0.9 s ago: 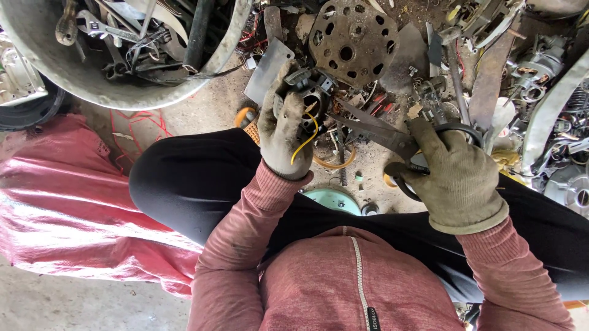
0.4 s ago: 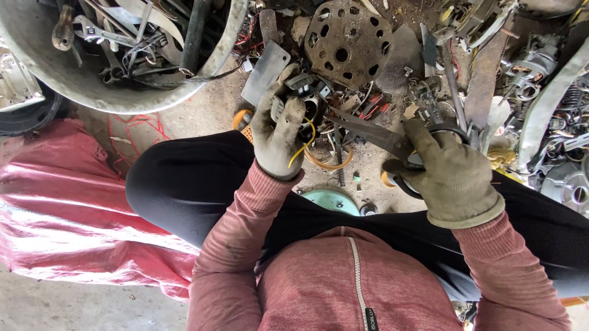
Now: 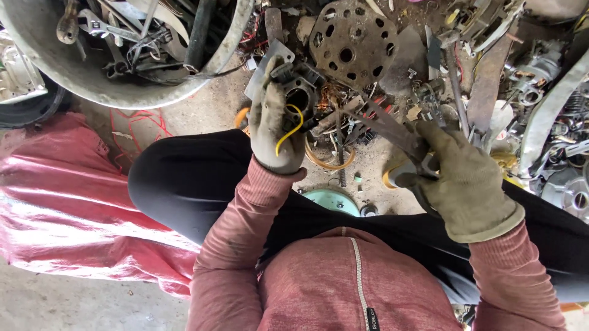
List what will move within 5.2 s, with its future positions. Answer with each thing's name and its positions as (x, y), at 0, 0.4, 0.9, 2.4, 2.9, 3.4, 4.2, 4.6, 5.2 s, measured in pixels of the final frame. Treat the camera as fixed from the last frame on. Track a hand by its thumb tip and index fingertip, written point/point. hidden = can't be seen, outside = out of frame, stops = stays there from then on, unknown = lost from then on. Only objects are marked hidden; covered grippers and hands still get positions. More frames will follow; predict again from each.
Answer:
small metal motor part with yellow wire: (296, 91) (297, 95) (305, 99) (298, 88) (316, 96) (283, 78) (290, 84) (287, 83) (302, 84)
large black-handled scissors: (412, 147) (405, 153) (394, 149) (397, 153) (394, 149) (397, 151) (385, 147) (385, 146) (390, 139)
left hand: (296, 104)/(276, 80) (283, 110)/(277, 80) (305, 123)/(286, 99) (287, 99)/(282, 69) (313, 108)/(295, 75) (281, 94)/(277, 69) (288, 107)/(269, 82) (284, 109)/(264, 82) (283, 94)/(283, 72)
right hand: (393, 184)/(417, 124) (384, 181)/(413, 124) (372, 173)/(408, 129) (376, 179)/(408, 129) (380, 169)/(398, 142) (386, 178)/(410, 129) (366, 175)/(395, 126) (366, 175)/(396, 125) (371, 165)/(406, 122)

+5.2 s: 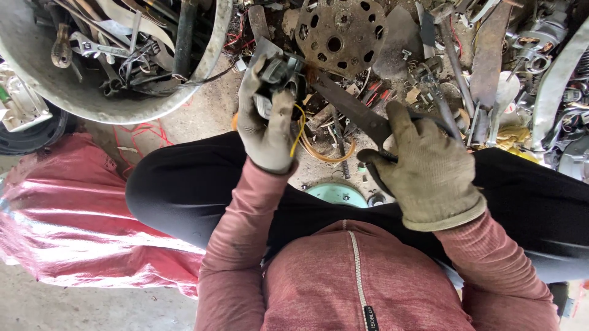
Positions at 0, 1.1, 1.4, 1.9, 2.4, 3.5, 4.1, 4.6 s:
small metal motor part with yellow wire: (280, 83) (272, 80) (267, 79) (268, 83) (267, 81) (269, 82) (286, 81) (278, 82)
large black-handled scissors: (379, 131) (409, 138) (385, 136) (384, 131) (383, 133) (382, 138) (387, 130) hidden
left hand: (262, 96)/(259, 73) (253, 90)/(260, 59) (261, 92)/(246, 64) (251, 97)/(241, 70) (241, 100)/(250, 72) (261, 98)/(247, 68) (278, 101)/(263, 78) (252, 78)/(262, 46)
right hand: (362, 159)/(394, 110) (392, 169)/(419, 115) (371, 167)/(394, 108) (366, 162)/(393, 108) (367, 167)/(392, 115) (370, 171)/(392, 111) (371, 157)/(400, 112) (396, 104)/(408, 88)

